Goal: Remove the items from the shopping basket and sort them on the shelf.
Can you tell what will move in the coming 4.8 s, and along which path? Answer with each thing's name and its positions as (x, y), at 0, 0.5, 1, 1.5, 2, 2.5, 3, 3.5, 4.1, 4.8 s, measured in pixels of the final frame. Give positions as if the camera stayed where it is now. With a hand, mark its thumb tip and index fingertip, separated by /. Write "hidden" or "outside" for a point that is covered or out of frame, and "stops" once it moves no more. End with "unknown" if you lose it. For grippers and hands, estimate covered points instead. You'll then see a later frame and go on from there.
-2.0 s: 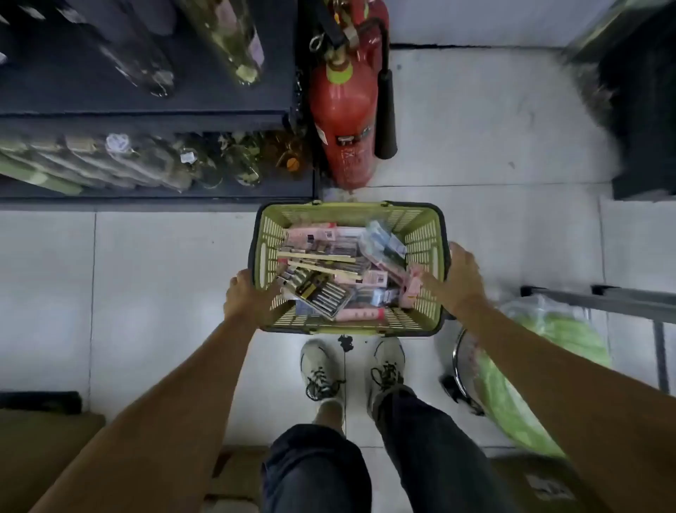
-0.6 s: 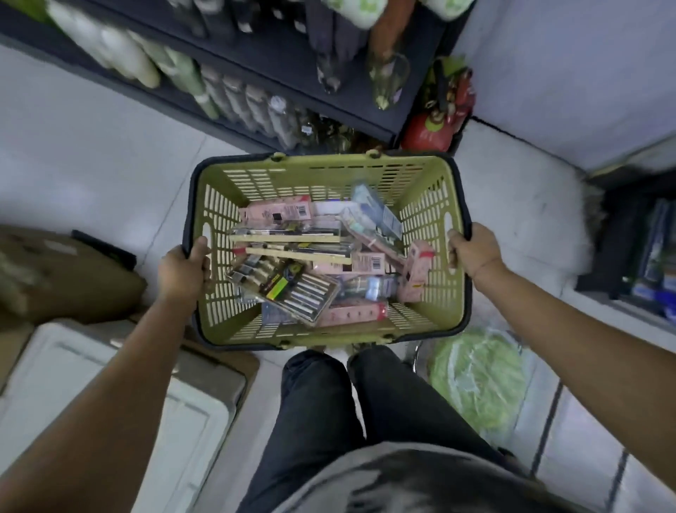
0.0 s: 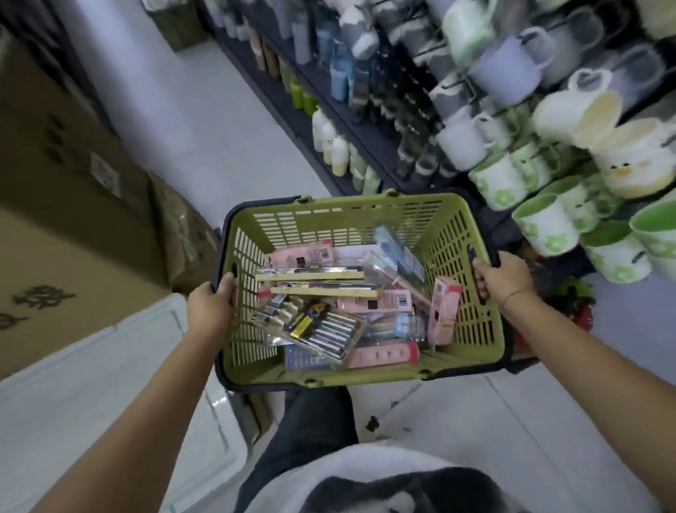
green shopping basket: (362, 290) (266, 140) (208, 31) outside outside outside outside outside outside outside
left hand: (225, 270)/(228, 296) (153, 148)/(159, 172) (111, 48)/(123, 71) outside outside outside outside outside outside outside
right hand: (478, 260)/(480, 273) (360, 115)/(359, 119) (278, 9)/(277, 11) outside outside outside outside outside outside outside

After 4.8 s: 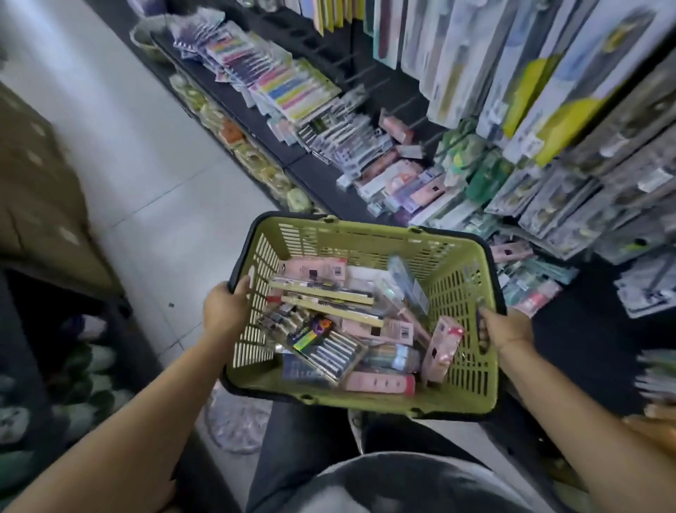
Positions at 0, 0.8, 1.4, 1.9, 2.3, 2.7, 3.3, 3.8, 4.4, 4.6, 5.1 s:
green shopping basket: (364, 315) (311, 259) (317, 296) (329, 313) (327, 314) stops
black and gold toothbrush pack: (314, 341) (314, 341) (314, 341) (314, 341) (314, 341) (315, 314) (312, 300) (317, 295) (315, 203) (317, 167) (313, 120)
pair of black and gold toothbrush packs: (327, 299) (327, 299) (327, 299) (327, 299) (327, 299) (328, 297) (324, 299) (332, 304) (348, 216) (355, 174) (359, 135)
left hand: (244, 274)/(246, 295) (266, 195)/(261, 209) (285, 249)/(280, 260) (302, 265)/(298, 274) (304, 266)/(293, 265) (310, 289)/(306, 297) (320, 297)/(320, 303) (317, 307)/(317, 300) (317, 218)/(325, 214) (329, 168)/(330, 172) (318, 115)/(317, 120)
right hand: (481, 309)/(482, 319) (384, 300)/(377, 312) (368, 333)/(363, 337) (374, 349)/(373, 351) (373, 349)/(378, 357) (323, 297)/(337, 295) (315, 309)/(322, 301) (312, 306)/(334, 307) (332, 219)/(352, 216) (348, 173)/(357, 176) (351, 133)/(376, 135)

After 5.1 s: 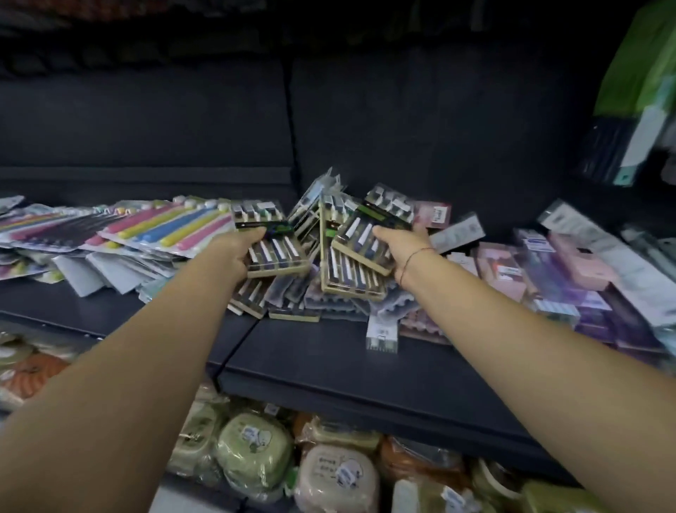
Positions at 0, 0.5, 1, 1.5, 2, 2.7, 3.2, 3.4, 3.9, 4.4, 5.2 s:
black and gold toothbrush pack: (266, 237) (268, 243) (273, 255) (269, 262) (316, 230) (334, 238) stops
pair of black and gold toothbrush packs: (361, 241) (353, 264) (348, 258) (352, 254) (358, 263) stops
blue and white toothbrush packs: hidden hidden hidden hidden hidden outside outside outside outside outside (501, 270)
narrow blue toothbrush pack: outside outside outside outside outside outside outside outside outside outside (562, 262)
left hand: (270, 231)/(270, 241) (255, 232)/(232, 227) (282, 230)/(271, 235) (277, 295)/(265, 273) (310, 254)/(304, 239) (370, 376)/(361, 362) outside outside outside outside (527, 248)/(528, 267)
right hand: (364, 227)/(398, 223) (345, 233)/(375, 245) (324, 318)/(334, 241) (341, 286)/(361, 228) (367, 297)/(380, 250) (483, 487)/(479, 431) outside outside outside outside (539, 247)/(542, 253)

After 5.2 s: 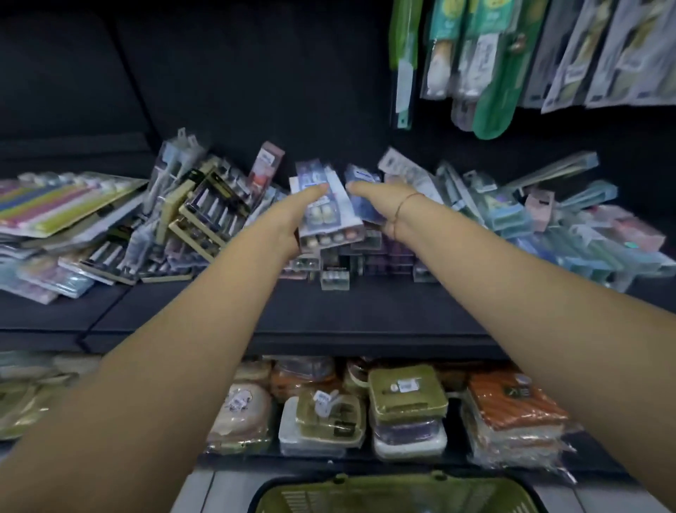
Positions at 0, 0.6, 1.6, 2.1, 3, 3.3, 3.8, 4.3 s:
blue and white toothbrush packs: (325, 208) (307, 214) stops
narrow blue toothbrush pack: (365, 196) (347, 203) stops
pink toothbrush box: hidden outside outside outside (352, 497) (127, 281) outside (23, 182)
pastel toothbrush multipacks: hidden hidden outside outside outside (275, 385) (49, 169) (78, 184)
left hand: (331, 186)/(337, 202) (306, 278)/(302, 264) outside outside (351, 471)/(343, 484) (124, 278)/(145, 295) outside (49, 172)/(31, 167)
right hand: (342, 185)/(356, 191) (376, 305)/(370, 294) outside outside outside (335, 378)/(324, 388) (93, 157)/(67, 171) (106, 188)/(75, 198)

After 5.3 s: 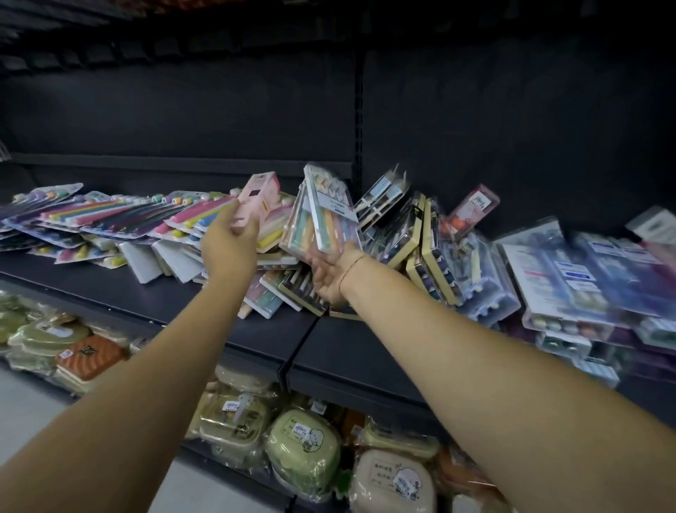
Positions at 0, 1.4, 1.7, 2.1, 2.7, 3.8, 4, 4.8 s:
pink toothbrush box: (257, 199) outside outside stops
white toothbrush pack with pink label: outside outside outside outside outside outside outside (527, 254)
white toothbrush pack with pink label: hidden hidden hidden outside outside outside outside (586, 252)
left hand: (252, 212)/(234, 199) outside outside outside outside outside outside/(641, 465) (650, 508)/(644, 491)
right hand: (353, 239)/(308, 256) outside outside outside outside outside outside outside

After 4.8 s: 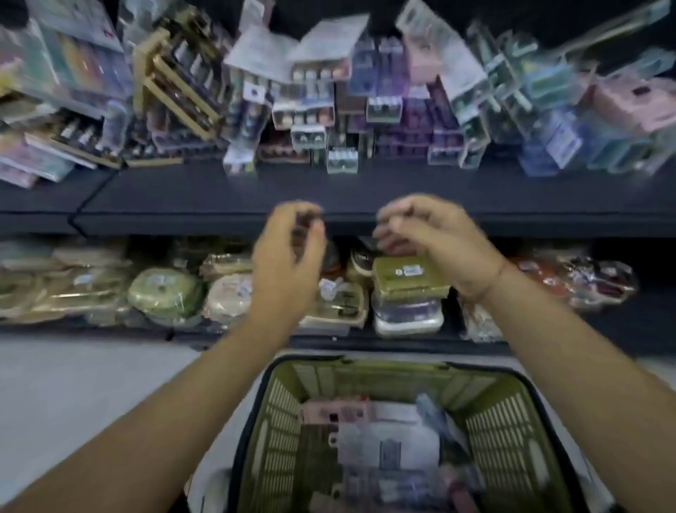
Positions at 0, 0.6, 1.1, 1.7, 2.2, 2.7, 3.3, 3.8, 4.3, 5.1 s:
pink toothbrush box: (336, 411) (343, 406) (340, 420) (348, 400) (267, 136) outside outside hidden hidden hidden
wide white-backed toothbrush packs: (388, 442) (388, 442) (395, 439) (397, 471) (453, 162) (398, 19) (389, 43) hidden hidden hidden
slim light blue toothbrush pack: (441, 425) (434, 420) (432, 417) (420, 426) (555, 222) (464, 29) (457, 40) hidden hidden hidden
pink toothbrush box with red end: outside outside outside outside outside outside outside outside outside (335, 489)
pink toothbrush box with red end: (459, 492) (459, 492) (459, 492) (459, 492) (459, 492) (459, 492) (459, 492) (459, 492) outside outside
clear blue toothbrush box: (401, 490) (401, 490) (401, 490) (401, 490) (401, 490) (401, 490) (401, 490) (401, 490) (416, 475) (403, 478)
left hand: (312, 221)/(316, 214) (351, 439)/(324, 399) (348, 455)/(335, 419) (364, 428)/(353, 404) (277, 128)/(289, 140) outside outside (401, 418)/(397, 416) outside/(357, 511) (371, 508)/outside
right hand: (387, 225)/(379, 221) (428, 459)/(445, 422) (422, 453)/(429, 417) (427, 475)/(432, 436) (501, 242)/(475, 229) outside/(431, 32) (469, 15)/(470, 17) (413, 438)/(406, 421) outside/(438, 480) outside

